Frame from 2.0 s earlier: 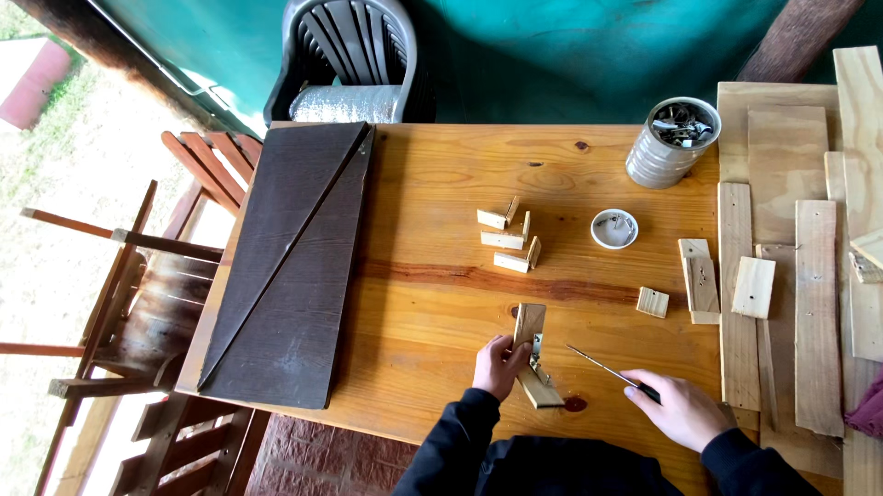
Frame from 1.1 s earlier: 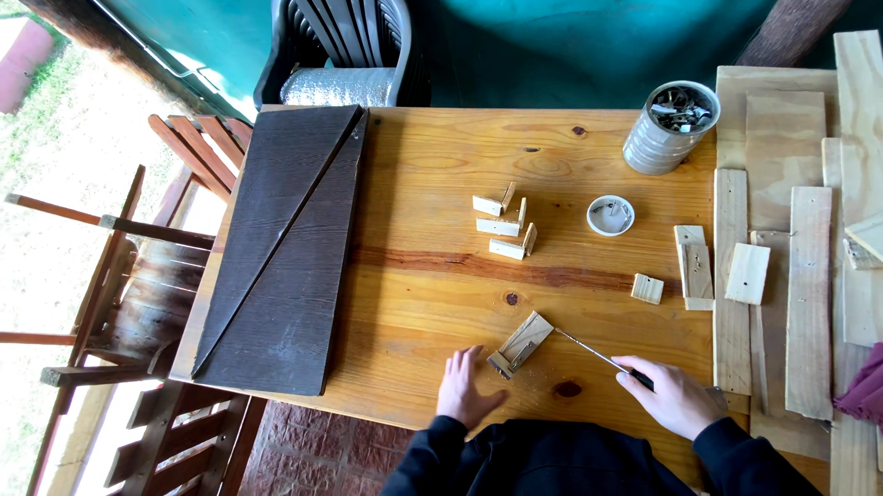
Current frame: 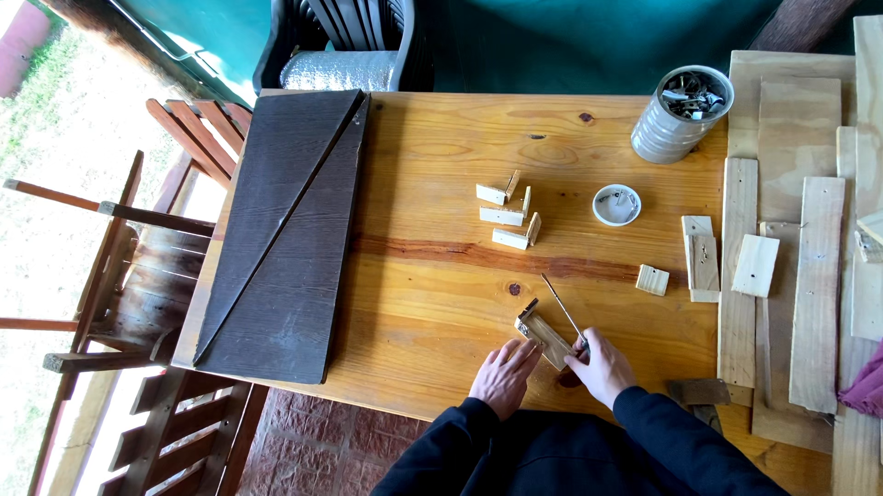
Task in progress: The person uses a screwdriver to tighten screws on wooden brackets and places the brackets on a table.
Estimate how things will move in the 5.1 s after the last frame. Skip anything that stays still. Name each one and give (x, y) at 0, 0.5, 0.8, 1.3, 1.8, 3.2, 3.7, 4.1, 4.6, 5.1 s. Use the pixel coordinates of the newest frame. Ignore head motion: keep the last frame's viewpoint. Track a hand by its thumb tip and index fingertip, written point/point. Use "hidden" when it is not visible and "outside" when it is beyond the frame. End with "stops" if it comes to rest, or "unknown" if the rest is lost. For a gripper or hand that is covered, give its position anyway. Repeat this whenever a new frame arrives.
screwdriver with black and green handle: (575, 328) (625, 346) (607, 345) (587, 331) (560, 326) (560, 326) (558, 317) (560, 328) (564, 317) (605, 343)
large L-shaped wooden bracket: (542, 335) (564, 333) (567, 333) (565, 335) (555, 323) (554, 323) (567, 333) (554, 324) (567, 332) (566, 334)
left hand: (521, 380)/(541, 347) (546, 375)/(564, 344) (551, 373)/(568, 347) (553, 373)/(565, 348) (565, 375)/(569, 347) (558, 373)/(569, 349) stops
right hand: (566, 359)/(580, 350) (642, 357)/(635, 345) (622, 350)/(624, 354) (604, 335)/(609, 339) (585, 331)/(585, 335) (579, 332)/(586, 334) (566, 312)/(576, 320) (578, 342)/(587, 345) (570, 313)/(575, 318) (618, 345)/(627, 347)

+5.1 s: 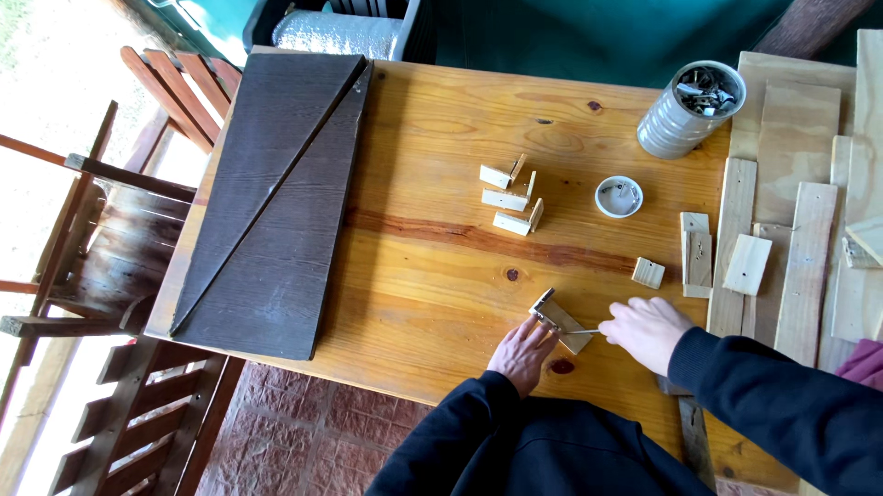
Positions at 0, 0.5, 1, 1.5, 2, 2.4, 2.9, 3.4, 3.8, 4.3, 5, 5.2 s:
screwdriver with black and green handle: (597, 332) (588, 322) (583, 322) (580, 322) (578, 321) (565, 319) (584, 314) (644, 300) (620, 315) (631, 319) stops
large L-shaped wooden bracket: (559, 321) (559, 321) (559, 321) (560, 319) (558, 317) (554, 314) (561, 319) (559, 320) (560, 322) (551, 322) (569, 312) (576, 306)
left hand: (545, 356)/(559, 334) (537, 356)/(559, 334) (539, 356)/(559, 335) (544, 352)/(560, 334) (544, 341)/(553, 321) (546, 341)/(553, 321) (546, 342)/(553, 322) (531, 340)/(544, 334) (547, 326)/(537, 302) (547, 321)/(533, 307) (510, 326)/(518, 319) (492, 337)/(499, 329)
right hand: (610, 335)/(618, 337) (614, 325)/(610, 327) (615, 321)/(607, 325) (613, 317)/(608, 321) (608, 320)/(609, 327) (593, 323)/(593, 330) (593, 311)/(603, 326) (656, 313)/(649, 299) (622, 340)/(624, 315) (593, 328)/(589, 320) (572, 332)/(577, 323) (574, 327)/(581, 321)

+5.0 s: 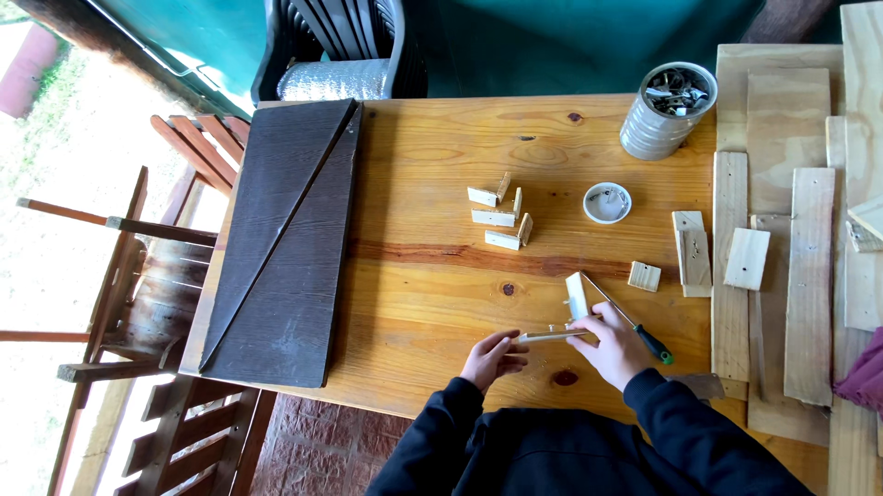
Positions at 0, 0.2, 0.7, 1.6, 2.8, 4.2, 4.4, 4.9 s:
large L-shaped wooden bracket: (564, 320) (571, 313) (523, 252) (522, 244) stops
left hand: (510, 338)/(519, 330) (494, 350)/(502, 342) (470, 357)/(481, 348) (480, 330)/(493, 327) (560, 353)/(618, 342) (515, 233)/(512, 227) (529, 212)/(513, 229) (494, 225)/(501, 228)
right hand: (570, 340)/(575, 330) (573, 334)/(580, 327) (525, 263)/(531, 261) (596, 326)/(582, 315) (538, 420)/(502, 377) (598, 348)/(585, 345) stops

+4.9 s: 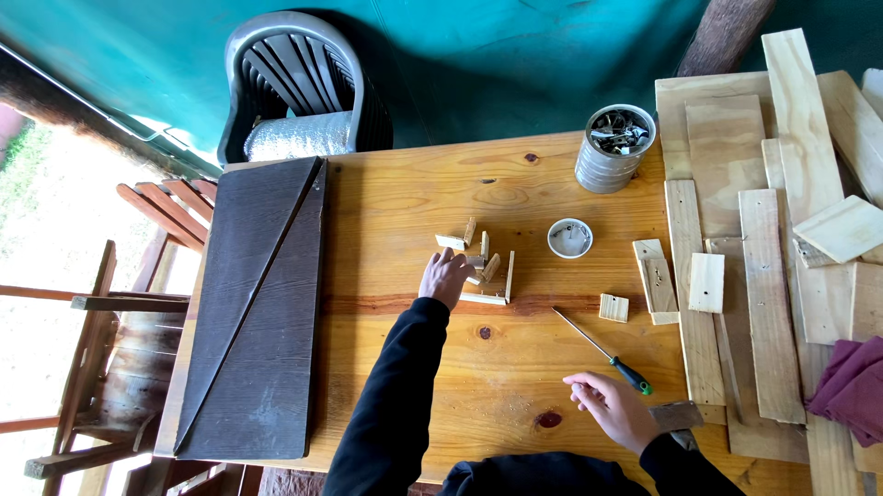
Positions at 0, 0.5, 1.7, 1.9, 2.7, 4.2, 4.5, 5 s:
screwdriver with black and green handle: (603, 351) (603, 351) (603, 351) (603, 351) (603, 351) (579, 378) (567, 376) (555, 373)
small L-shaped wooden bracket: (483, 273) (487, 318) (517, 388) (522, 386) (526, 387) (525, 380) stops
left hand: (464, 272)/(471, 274) (467, 332)/(472, 323) (513, 384)/(510, 369) (515, 377)/(513, 367) (512, 386)/(519, 365) (533, 401)/(524, 357) stops
right hand: (576, 387)/(565, 385) (568, 372)/(562, 347) (530, 397)/(533, 385) (535, 398)/(537, 383) (539, 392)/(539, 391) (579, 388)/(584, 379) (570, 383)/(578, 376) (568, 383)/(572, 380)

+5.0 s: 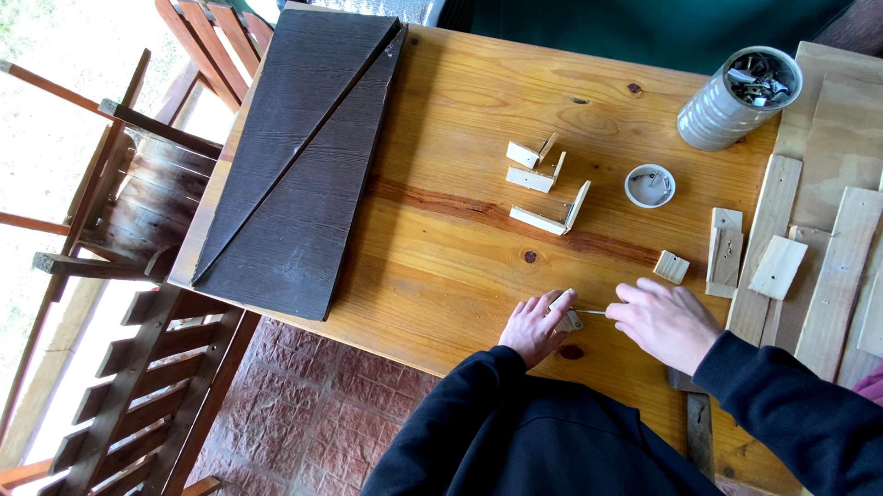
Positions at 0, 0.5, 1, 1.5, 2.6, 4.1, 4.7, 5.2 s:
screwdriver with black and green handle: (607, 313) (580, 313) (583, 309) (586, 305) (586, 306) (587, 307) (623, 330) (612, 328)
right hand: (619, 325)/(624, 324) (602, 313)/(603, 325) (592, 316)/(582, 310) (592, 304)/(598, 306) (599, 306)/(600, 309) (602, 309)/(601, 310) (635, 338)/(644, 345) (636, 338)/(626, 335)

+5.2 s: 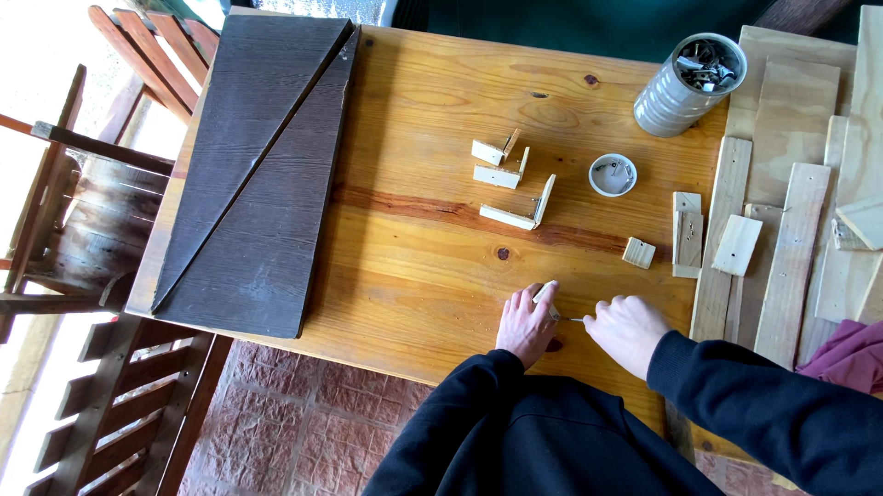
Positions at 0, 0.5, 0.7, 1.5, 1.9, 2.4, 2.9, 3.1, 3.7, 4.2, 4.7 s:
right hand: (611, 327)/(601, 325) (620, 324)/(611, 326) (615, 325)/(607, 328) (605, 339)/(610, 345) (590, 329)/(598, 340) (585, 330)/(610, 333) (616, 342)/(584, 325) (612, 335)/(594, 323) (612, 320)/(615, 324) (608, 335)/(593, 321) (607, 329)/(603, 335)

